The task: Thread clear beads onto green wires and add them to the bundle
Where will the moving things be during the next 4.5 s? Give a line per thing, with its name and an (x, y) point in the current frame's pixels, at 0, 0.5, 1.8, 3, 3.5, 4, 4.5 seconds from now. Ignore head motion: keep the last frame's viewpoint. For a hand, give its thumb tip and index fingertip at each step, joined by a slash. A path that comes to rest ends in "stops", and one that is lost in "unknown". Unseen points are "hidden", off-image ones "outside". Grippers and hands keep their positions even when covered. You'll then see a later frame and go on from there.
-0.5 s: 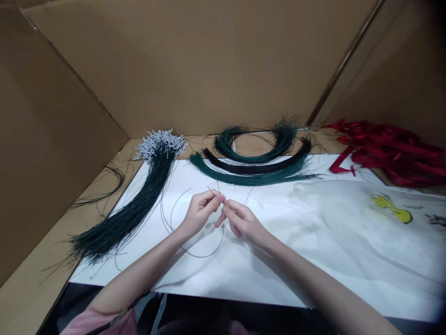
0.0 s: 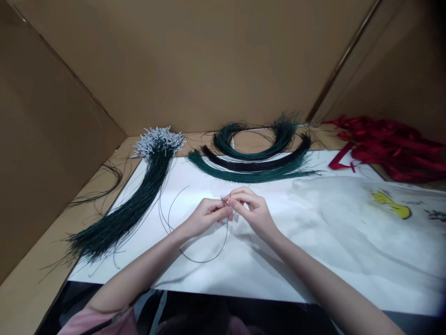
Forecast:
thin green wire: (202, 262) (204, 260) (211, 256) (213, 248) stops
left hand: (233, 208)/(230, 220) (230, 210)/(229, 210) (216, 196)/(216, 197) (222, 208)/(217, 198) (222, 207)/(218, 199) (223, 206)/(217, 201) (223, 207)/(221, 203)

